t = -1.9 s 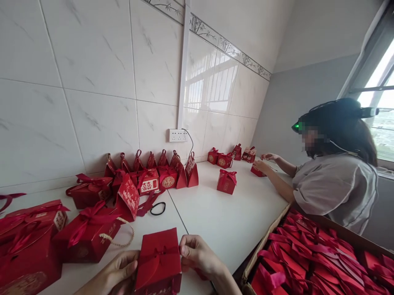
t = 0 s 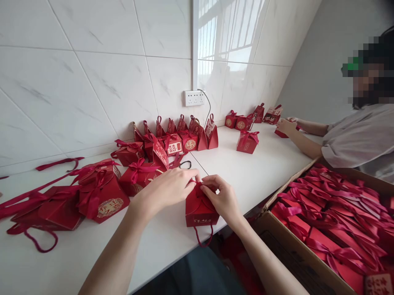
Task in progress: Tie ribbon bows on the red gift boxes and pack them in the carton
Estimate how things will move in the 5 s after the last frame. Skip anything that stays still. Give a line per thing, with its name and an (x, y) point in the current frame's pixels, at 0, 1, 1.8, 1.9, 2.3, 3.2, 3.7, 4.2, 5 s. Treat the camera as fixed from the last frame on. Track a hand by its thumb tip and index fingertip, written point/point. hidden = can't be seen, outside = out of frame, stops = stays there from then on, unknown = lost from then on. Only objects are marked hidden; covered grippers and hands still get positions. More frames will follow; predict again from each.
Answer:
left hand: (192, 182)/(197, 187) (200, 179)/(206, 181) (198, 196)/(202, 195) (204, 197)/(204, 192) (205, 195)/(207, 191) (206, 192)/(205, 198) (203, 188)/(203, 199) (197, 188)/(197, 199) (193, 192)/(187, 202)
right hand: (202, 186)/(202, 182) (204, 188)/(206, 174) (205, 189)/(210, 184) (206, 187)/(210, 183) (208, 186)/(207, 185) (211, 190)/(206, 184) (205, 197)/(203, 195) (215, 194)/(210, 196) (209, 192)/(223, 207)

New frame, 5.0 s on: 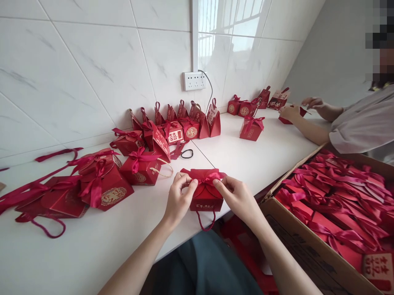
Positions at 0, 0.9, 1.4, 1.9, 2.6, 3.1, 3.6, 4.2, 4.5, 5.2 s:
left hand: (195, 180)/(190, 190) (192, 181)/(188, 191) (195, 187)/(196, 188) (194, 187)/(207, 188) (195, 188)/(209, 189) (195, 188)/(210, 187) (196, 189)/(212, 186) (197, 188)/(207, 181) (199, 185)/(191, 192) (194, 184)/(190, 189)
right hand: (212, 180)/(227, 195) (224, 179)/(230, 190) (196, 170)/(200, 173) (199, 173)/(197, 172) (219, 173)/(221, 178) (208, 159)/(209, 150) (187, 167)/(193, 170) (208, 181)/(220, 186) (209, 195)/(222, 197) (217, 183)/(223, 190)

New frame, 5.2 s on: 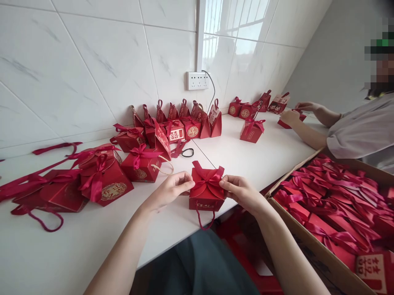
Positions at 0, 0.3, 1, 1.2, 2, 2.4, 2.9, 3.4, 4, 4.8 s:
red gift box with ribbon and red cord handle: (207, 190) (206, 191) (205, 190) (206, 189) (205, 191) (200, 187) (200, 186) (195, 189) (209, 203) (273, 242)
left hand: (196, 182)/(191, 187) (194, 182)/(188, 188) (195, 179)/(184, 190) (194, 181)/(183, 190) (192, 175)/(185, 183) (179, 165)/(171, 158) (191, 188)/(185, 169) (187, 189)/(181, 177) (196, 185)/(187, 198) (288, 294)/outside
right hand: (219, 181)/(224, 189) (218, 180)/(224, 188) (215, 179)/(226, 193) (221, 178)/(226, 189) (226, 164)/(222, 174) (217, 172)/(219, 179) (216, 206)/(218, 167) (201, 210)/(212, 164) (215, 232)/(228, 177) (264, 271)/(312, 206)

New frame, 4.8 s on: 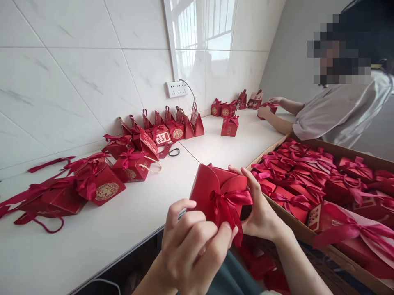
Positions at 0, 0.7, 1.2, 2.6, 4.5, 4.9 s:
red gift box with ribbon and red cord handle: (219, 197) (316, 176) (362, 179) (202, 184) (173, 199) (179, 196)
left hand: (220, 222)/(227, 225) (214, 186)/(210, 172) (207, 187)/(210, 175) (195, 189)/(182, 170) unknown
right hand: (223, 225)/(243, 168) (348, 195)/(351, 159) outside/(342, 168) (210, 198)/(208, 174) (190, 224)/(202, 169) (186, 214)/(199, 167)

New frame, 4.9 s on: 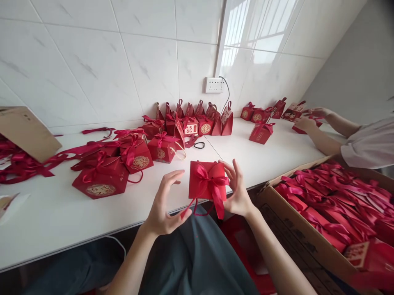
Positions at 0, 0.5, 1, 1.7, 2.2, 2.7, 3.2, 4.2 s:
red gift box with ribbon and red cord handle: (207, 181) (221, 178) (223, 182) (230, 185) (232, 187) (235, 188) (237, 188) outside
left hand: (190, 205)/(184, 172) (200, 213)/(208, 214) (215, 174)/(213, 175) (234, 208)/(242, 205) (235, 212)/(243, 209) (238, 213)/(246, 210) (240, 212)/(248, 210) (235, 176)/(232, 167)
right hand: (210, 200)/(234, 159) (222, 198)/(247, 158) (226, 198)/(249, 160) (231, 210)/(263, 164) (233, 209)/(269, 165) (236, 210)/(273, 167) (238, 210)/(276, 166) outside

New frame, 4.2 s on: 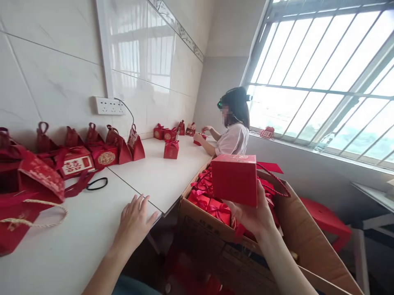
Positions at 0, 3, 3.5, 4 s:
red gift box with bow and cream cord handle: (15, 221) (15, 221) (15, 221) outside
left hand: (154, 210)/(150, 199) (152, 221)/(154, 211) (157, 226)/(156, 216) (38, 236)/(26, 221)

